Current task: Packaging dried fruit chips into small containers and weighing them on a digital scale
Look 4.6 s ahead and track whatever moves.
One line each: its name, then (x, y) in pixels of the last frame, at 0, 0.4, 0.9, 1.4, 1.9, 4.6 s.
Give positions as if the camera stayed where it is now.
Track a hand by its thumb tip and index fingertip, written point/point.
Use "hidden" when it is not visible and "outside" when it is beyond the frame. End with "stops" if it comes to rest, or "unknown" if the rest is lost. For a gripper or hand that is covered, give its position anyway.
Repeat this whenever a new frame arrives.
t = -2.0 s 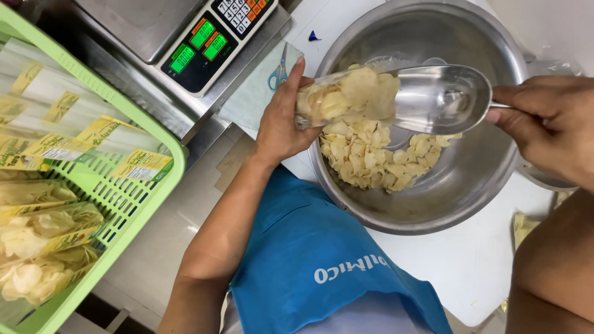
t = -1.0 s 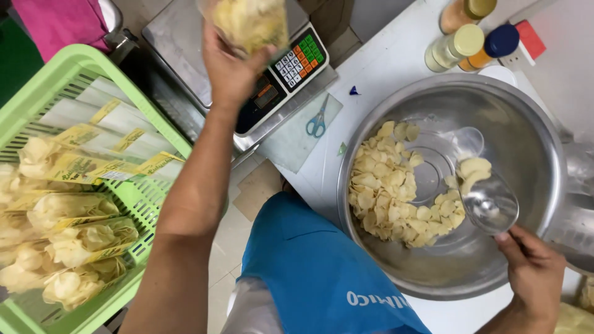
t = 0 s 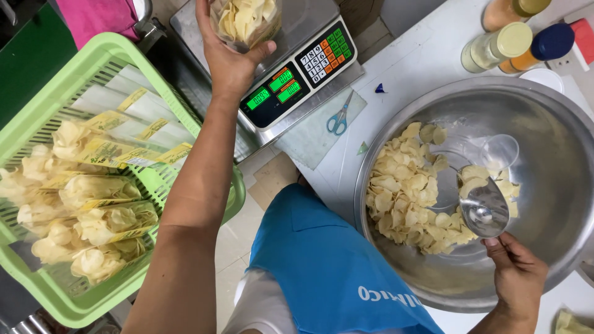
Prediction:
metal scoop: (484, 206) (484, 207) (483, 206) (473, 198) (469, 197) (484, 177)
clear chip pouch with yellow label: (246, 20) (248, 26) (250, 26) (249, 21) (384, 141) (107, 159)
left hand: (277, 42)/outside (278, 52)/(207, 0) (276, 59)/(206, 13) (275, 37)/outside (367, 148)/(361, 99) (120, 181)/(81, 171)
right hand: (489, 239)/(495, 227) (488, 242)/(494, 231) (487, 241)/(493, 230) (488, 234)/(497, 228) (506, 234)/(506, 214) (507, 216)/(505, 202)

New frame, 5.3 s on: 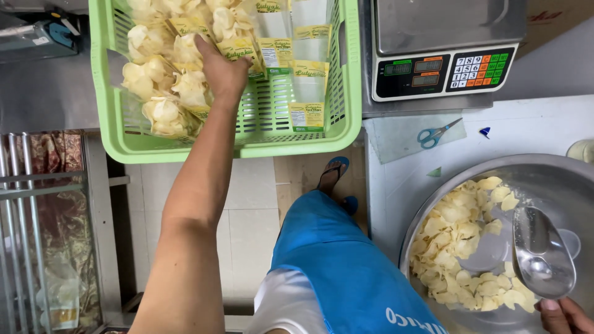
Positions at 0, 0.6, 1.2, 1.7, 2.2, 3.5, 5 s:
metal scoop: (542, 255) (538, 259) outside outside outside (593, 284) (425, 258)
clear chip pouch with yellow label: (236, 37) (234, 33) (276, 69) stops
clear chip pouch with yellow label: hidden hidden hidden (474, 143) (524, 245) (528, 271) (504, 243)
clear plastic funnel cup: (564, 244) (564, 244) (564, 244) (564, 244) (592, 253) (554, 284) (536, 216)
left hand: (249, 60)/(195, 35) (250, 46)/(185, 24) unknown
right hand: (547, 300)/(543, 295) (540, 302)/(550, 294) outside (553, 261)/(539, 269) outside/(587, 284) (543, 300)/(542, 308) (432, 285)/(424, 281)

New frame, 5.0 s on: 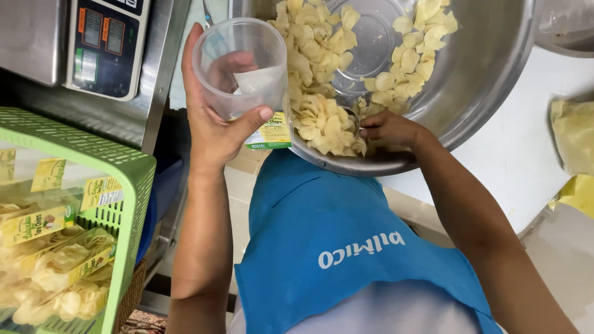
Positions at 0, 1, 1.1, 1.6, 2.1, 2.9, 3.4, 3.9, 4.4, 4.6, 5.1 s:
metal scoop: (334, 125) (414, 67) (408, 62) (364, 51) (328, 90) (391, 34) outside outside outside outside outside
clear chip pouch with yellow label: (262, 119) (322, 88) (312, 86) (252, 97) (249, 100) (316, 58) (314, 60) (326, 67) (296, 58) (254, 58) (268, 57)
clear plastic funnel cup: (239, 70) (349, 79) (337, 76) (225, 52) (230, 57) (344, 50) (340, 53) (355, 59) (329, 44) (281, 39) (297, 38)
left hand: (272, 108)/(195, 31) (344, 109)/(313, 36) (338, 108)/(295, 31) (261, 90)/(153, 23) (263, 96)/(161, 29) (344, 82)/outside (339, 78)/(289, 11) (339, 79)/(311, 2) (325, 84)/outside (290, 78)/outside (305, 84)/outside
right hand: (360, 135)/(355, 138) (484, 82)/(498, 80) (499, 76)/(484, 53) (382, 79)/(371, 78) (356, 104)/(346, 94) (487, 41)/(449, 22) outside (378, 34)/(402, 47) (368, 25)/(394, 52) (324, 26)/(366, 49) (329, 31)/(355, 55)

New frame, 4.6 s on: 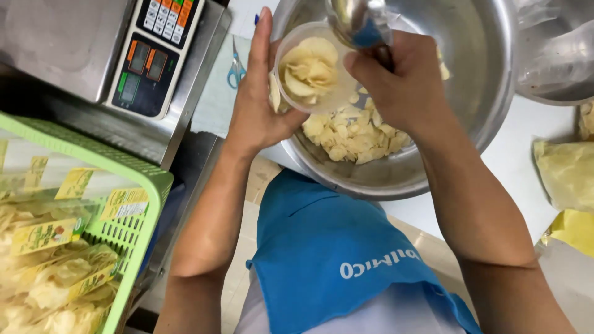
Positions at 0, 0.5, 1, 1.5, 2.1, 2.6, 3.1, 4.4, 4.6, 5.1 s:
metal scoop: (359, 22) (350, 30) (354, 32) (347, 30) (312, 40) (327, 47) (338, 58) (317, 63) (320, 63) (585, 196)
clear chip pouch with yellow label: (290, 82) (297, 84) (307, 88) (296, 73) (277, 112) (277, 116) (277, 118) (274, 122) (277, 122) (291, 110)
clear plastic funnel cup: (314, 68) (323, 70) (327, 65) (317, 59) (299, 104) (315, 114) (318, 120) (300, 123) (303, 122) (573, 158)
left hand: (316, 101)/(264, 19) (326, 109)/(277, 27) (319, 114)/(291, 42) (316, 92)/(281, 21) (286, 129)/(248, 77) (292, 147)/(250, 94) (259, 110)/(261, 86) (287, 137)/(262, 90) (289, 137)/(259, 90) (294, 129)/(268, 91)
right hand: (352, 59)/(388, 77) (350, 66)/(372, 85) (355, 61)/(377, 77) (349, 52)/(376, 68) (330, 94)/(337, 110) (341, 102)/(347, 118) (341, 113)/(359, 131) (324, 112)/(330, 127) (335, 113)/(334, 126) (587, 178)/outside

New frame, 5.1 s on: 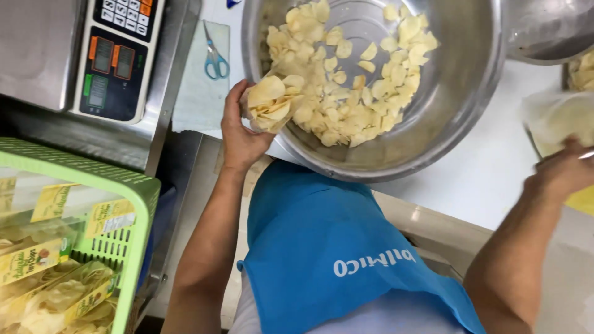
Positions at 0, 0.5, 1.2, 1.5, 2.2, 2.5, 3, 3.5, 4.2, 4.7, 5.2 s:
metal scoop: (574, 156) (518, 126) (372, 44) (354, 47) (322, 42) (371, 73) (305, 104) (365, 85) (410, 76) (386, 32) (369, 0)
clear chip pouch with yellow label: (273, 100) (245, 108) (420, 173) (409, 157) (342, 113) (235, 112) (220, 115) (253, 95) (344, 97) (332, 64) (383, 106)
clear plastic funnel cup: (560, 119) (449, 142) hidden hidden hidden hidden hidden hidden hidden hidden hidden
left hand: (278, 120)/(245, 82) (284, 136)/(250, 114) (390, 205)/(378, 127) (395, 213)/(362, 116) (351, 162)/(309, 80) (269, 151)/(211, 82) (260, 163)/(223, 117) (268, 137)/(228, 94) (317, 114)/(297, 90) (343, 97)/(292, 71) (397, 157)/(347, 94)
right hand: (574, 138)/(584, 145) (490, 144)/(490, 160) (389, 113)/(384, 116) (365, 110)/(360, 112) (335, 103)/(332, 103) (388, 92)/(390, 100) (325, 113)/(325, 117) (401, 101)/(390, 95) (484, 60)/(490, 74) unknown

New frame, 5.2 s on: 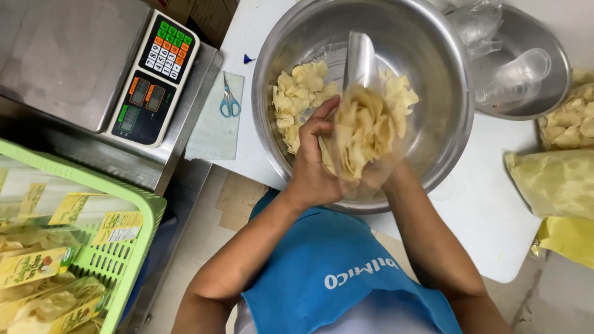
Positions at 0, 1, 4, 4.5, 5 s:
metal scoop: (360, 63) (335, 106) (341, 133) (318, 68) hidden
clear chip pouch with yellow label: (364, 135) (215, 66) hidden (287, 84) (161, 41)
left hand: (376, 176)/(335, 124) (254, 99)/(168, 45) unknown
right hand: (562, 116)/(540, 125) (348, 132)/(348, 140) (369, 145)/(372, 155) (362, 64)/(367, 54) unknown

